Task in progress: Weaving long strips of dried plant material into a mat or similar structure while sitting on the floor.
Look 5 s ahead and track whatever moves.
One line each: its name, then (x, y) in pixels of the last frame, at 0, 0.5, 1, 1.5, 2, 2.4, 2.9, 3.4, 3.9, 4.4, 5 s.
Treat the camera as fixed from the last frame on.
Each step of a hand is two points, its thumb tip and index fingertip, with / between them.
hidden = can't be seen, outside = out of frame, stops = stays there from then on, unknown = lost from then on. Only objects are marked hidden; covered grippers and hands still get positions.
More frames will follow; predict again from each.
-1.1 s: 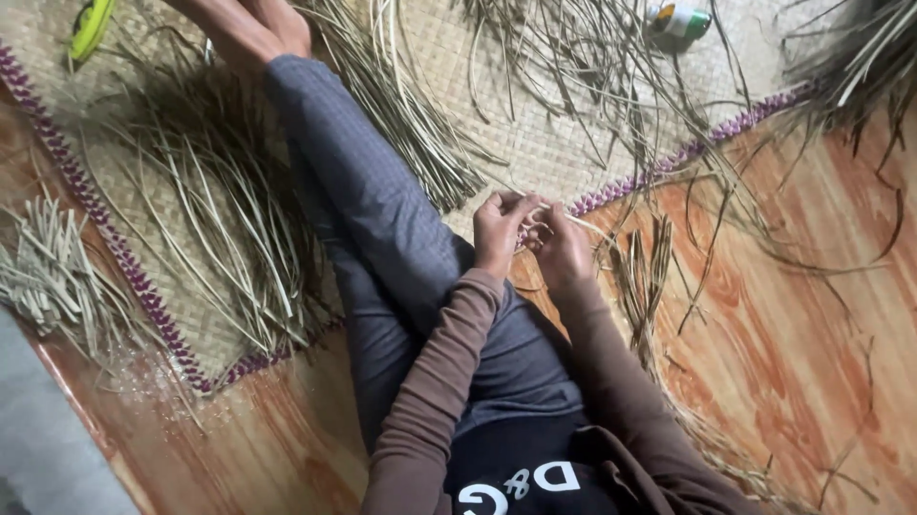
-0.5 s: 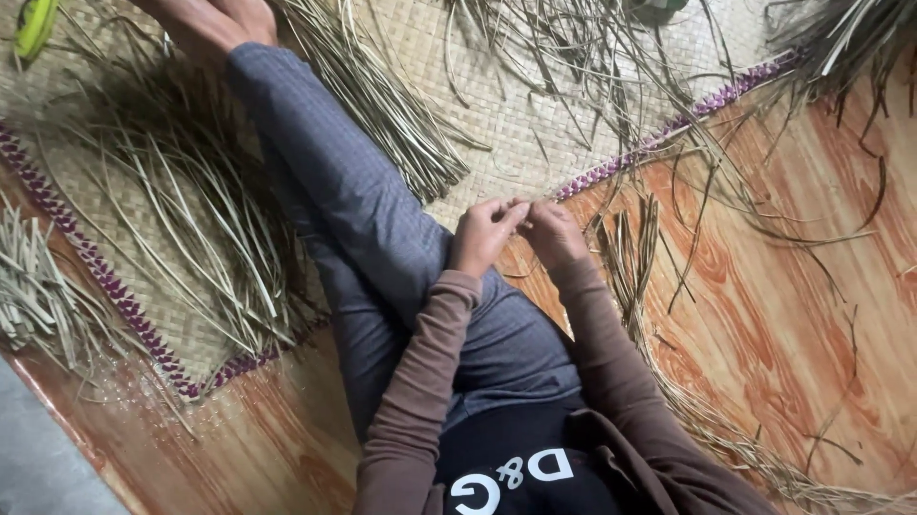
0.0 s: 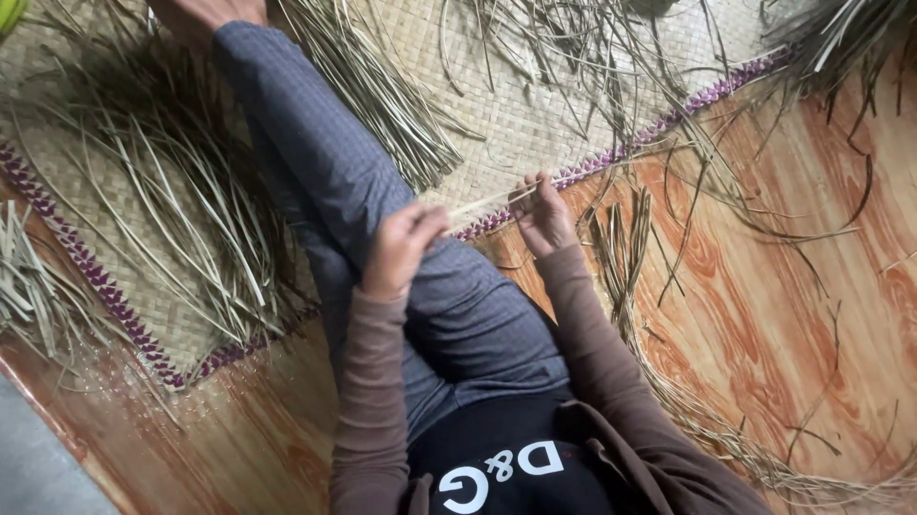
pale split dried leaf strip: (499, 200) (399, 220) (435, 210) (452, 215) (426, 252) (292, 201) (311, 210) (290, 265) (281, 252) (347, 199) (372, 66)
left hand: (444, 216)/(444, 220) (230, 251)/(252, 261) (299, 246)/(293, 243) (319, 242)/(317, 230) (434, 273)/(416, 249) (429, 252)/(430, 263) (431, 247)/(428, 246) (446, 246)/(441, 238) (366, 235)/(358, 227) (306, 192)/(298, 185) (498, 206)/(498, 188)
right hand: (550, 178)/(542, 172) (547, 178)/(540, 173) (595, 161)/(586, 155) (583, 172)/(567, 174) (453, 244)/(445, 252) (464, 268)/(467, 289) (486, 234)/(476, 241) (469, 254)/(466, 238) (495, 241)/(492, 230) (487, 214)/(489, 214) (431, 133)/(436, 136)

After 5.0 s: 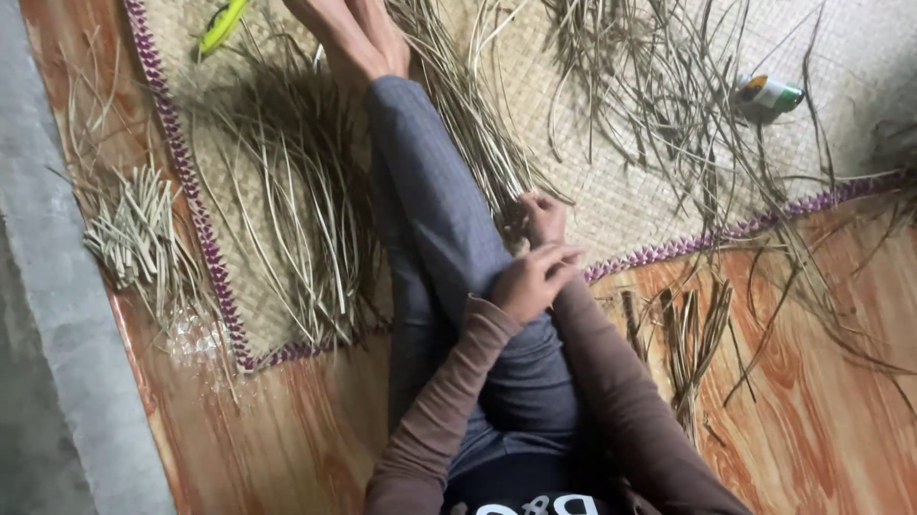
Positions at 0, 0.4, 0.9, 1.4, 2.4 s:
thin dried leaf strip: hidden hidden (599, 115) (591, 267) (621, 432)
left hand: (576, 273)/(579, 258) (584, 283)/(587, 266) (583, 285)/(590, 270) (596, 259)/(590, 263) (628, 327)/(628, 317)
right hand: (518, 199)/(522, 202) (512, 205)/(522, 202) (562, 173)/(571, 171) (595, 278)/(597, 285) (689, 333)/(682, 343)

